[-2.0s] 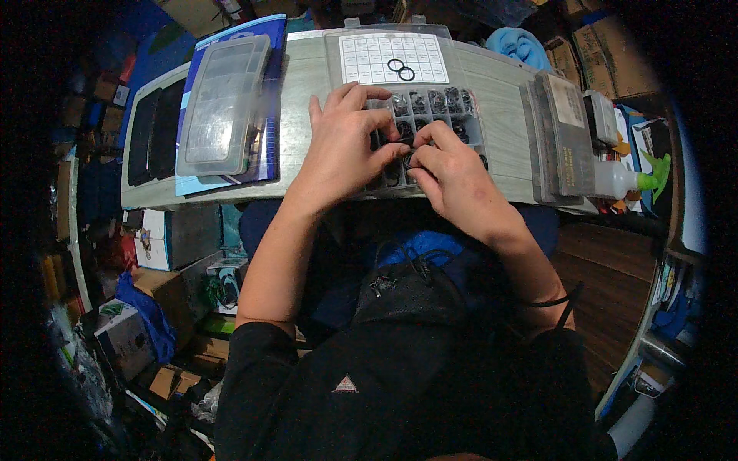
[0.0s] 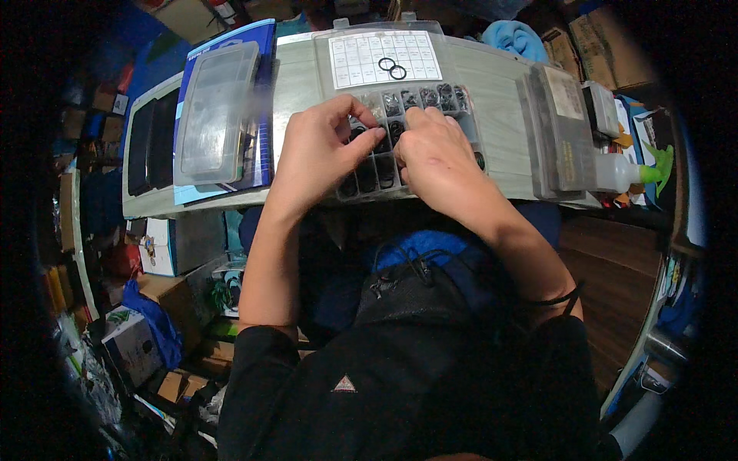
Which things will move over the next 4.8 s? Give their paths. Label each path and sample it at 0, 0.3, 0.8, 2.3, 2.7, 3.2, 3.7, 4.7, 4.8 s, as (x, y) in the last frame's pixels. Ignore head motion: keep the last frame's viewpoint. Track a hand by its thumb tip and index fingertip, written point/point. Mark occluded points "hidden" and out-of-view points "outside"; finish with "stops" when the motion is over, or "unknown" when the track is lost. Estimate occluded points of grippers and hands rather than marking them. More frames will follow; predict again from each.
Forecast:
bunch of black rubber O-rings: hidden hidden hidden (364, 137) (335, 122) (302, 115) (302, 116) (313, 118) (315, 118)
left hand: (377, 127)/(363, 122) (383, 152)/(373, 140) (396, 175)/(377, 150) (344, 94)/(369, 96) (317, 89)/(331, 92) (285, 84)/(294, 82) (285, 84)/(294, 81) (295, 82)/(308, 76) (300, 82)/(313, 75)
right hand: (409, 164)/(404, 155) (408, 163)/(404, 154) (405, 168)/(406, 160) (387, 135)/(387, 122) (419, 128)/(413, 114) (409, 172)/(405, 156) (404, 169)/(404, 156) (406, 159)/(408, 155) (409, 153)/(412, 149)

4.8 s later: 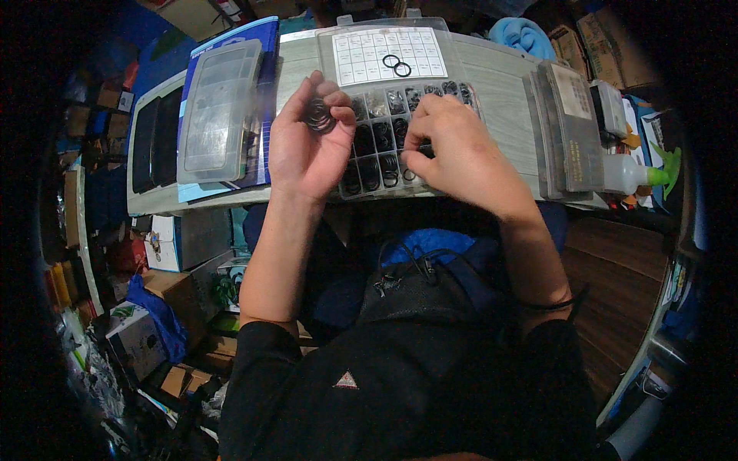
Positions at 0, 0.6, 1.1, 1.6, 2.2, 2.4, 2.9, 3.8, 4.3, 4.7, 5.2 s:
bunch of black rubber O-rings: (318, 115) (361, 129) (328, 122) (327, 123) hidden hidden hidden hidden hidden hidden (400, 100)
left hand: (302, 80)/(316, 73) (352, 78)/(385, 102) (320, 81)/(333, 88) (318, 79)/(337, 86) (359, 94)/(369, 118) (405, 176)/(372, 164) (403, 191)/(395, 163) (404, 192)/(392, 169) (405, 191)/(390, 167) (416, 191)/(372, 171) (383, 67)/(397, 72)
right hand: (413, 151)/(417, 147) (382, 121)/(379, 106) (416, 163)/(413, 155) (409, 160)/(409, 153) (416, 164)/(416, 158) (437, 197)/(429, 166) (424, 201)/(421, 169) (421, 196)/(422, 173) (412, 183)/(420, 180) (421, 168)/(426, 170) (428, 72)/(425, 72)

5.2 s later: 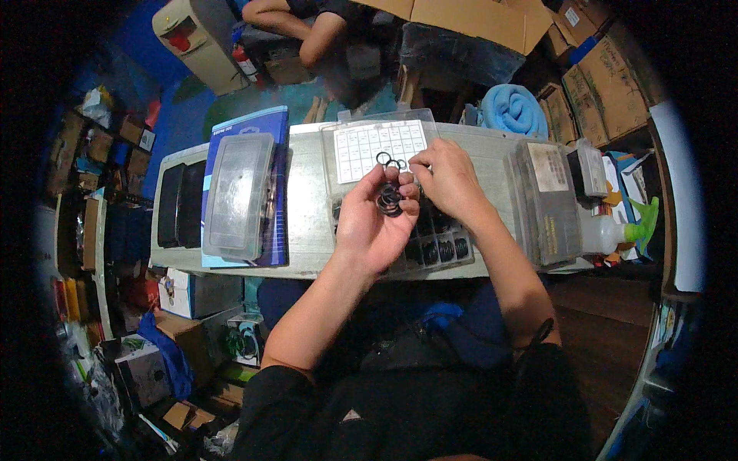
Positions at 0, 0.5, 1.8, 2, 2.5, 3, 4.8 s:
bunch of black rubber O-rings: (389, 199) (382, 223) (392, 219) (391, 220) (390, 220) (398, 213) (400, 216)
left hand: (374, 169)/(385, 175) (356, 185)/(404, 172) (374, 189)/(403, 179) (378, 190)/(402, 178) (369, 189)/(402, 180) (376, 193)/(406, 182) (387, 195)/(416, 187)
right hand: (416, 166)/(414, 164) (390, 234)/(377, 204) (407, 213)/(397, 193) (408, 210)/(398, 192) (401, 228)/(393, 199) (403, 215)/(397, 194) (410, 222)/(402, 173)

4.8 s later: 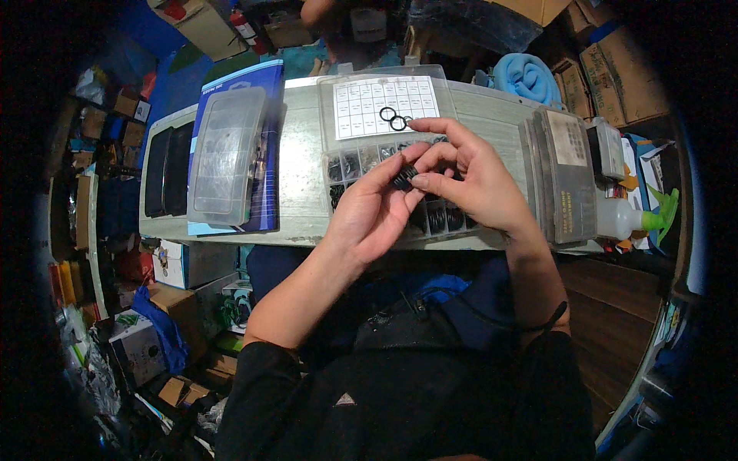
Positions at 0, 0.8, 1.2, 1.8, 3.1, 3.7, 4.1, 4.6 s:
right hand: (416, 184)/(409, 130) (427, 174)/(413, 132) (427, 170)/(415, 129) (421, 176)/(411, 131) (415, 176)/(409, 134) (411, 177)/(408, 134) (405, 179)/(407, 132) (402, 185)/(400, 133)

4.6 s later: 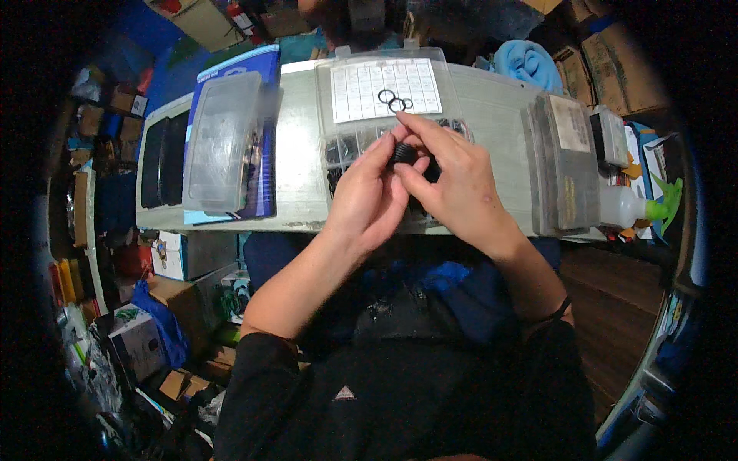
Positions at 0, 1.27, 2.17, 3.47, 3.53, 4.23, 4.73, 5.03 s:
bunch of black rubber O-rings: (405, 154) (401, 207) (402, 208) (398, 211) (398, 211) (398, 211) hidden hidden
left hand: (384, 134)/(412, 125) (390, 222)/(384, 189) (382, 206)/(397, 192) (386, 222)/(385, 200) (389, 225)/(389, 200) (358, 201)/(374, 187) (333, 170)/(355, 160) (330, 167)/(352, 161)
right hand: (402, 168)/(399, 115) (411, 213)/(394, 156) (398, 227)/(403, 166) (428, 217)/(421, 194) (429, 217)/(423, 193) (420, 220)/(414, 192) (403, 219)/(395, 199) (393, 216)/(386, 198)

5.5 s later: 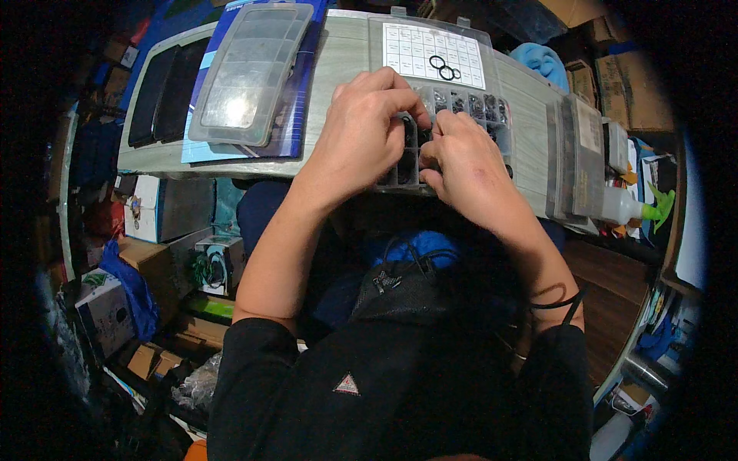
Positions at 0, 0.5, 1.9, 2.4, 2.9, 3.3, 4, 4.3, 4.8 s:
left hand: (383, 121)/(413, 115) (390, 119)/(413, 119) (413, 164)/(410, 141) (406, 165)/(419, 155) (395, 188)/(405, 166) (403, 170)/(400, 162) (406, 168)/(399, 159) (409, 168)/(399, 162) (419, 162)/(406, 155)
right hand: (429, 176)/(429, 163) (426, 164)/(423, 156) (436, 159)/(436, 145) (436, 167)/(442, 154) (429, 172)/(442, 159) (422, 169)/(433, 163) (424, 167)/(436, 151) (426, 165)/(434, 144) (426, 169)/(430, 146)

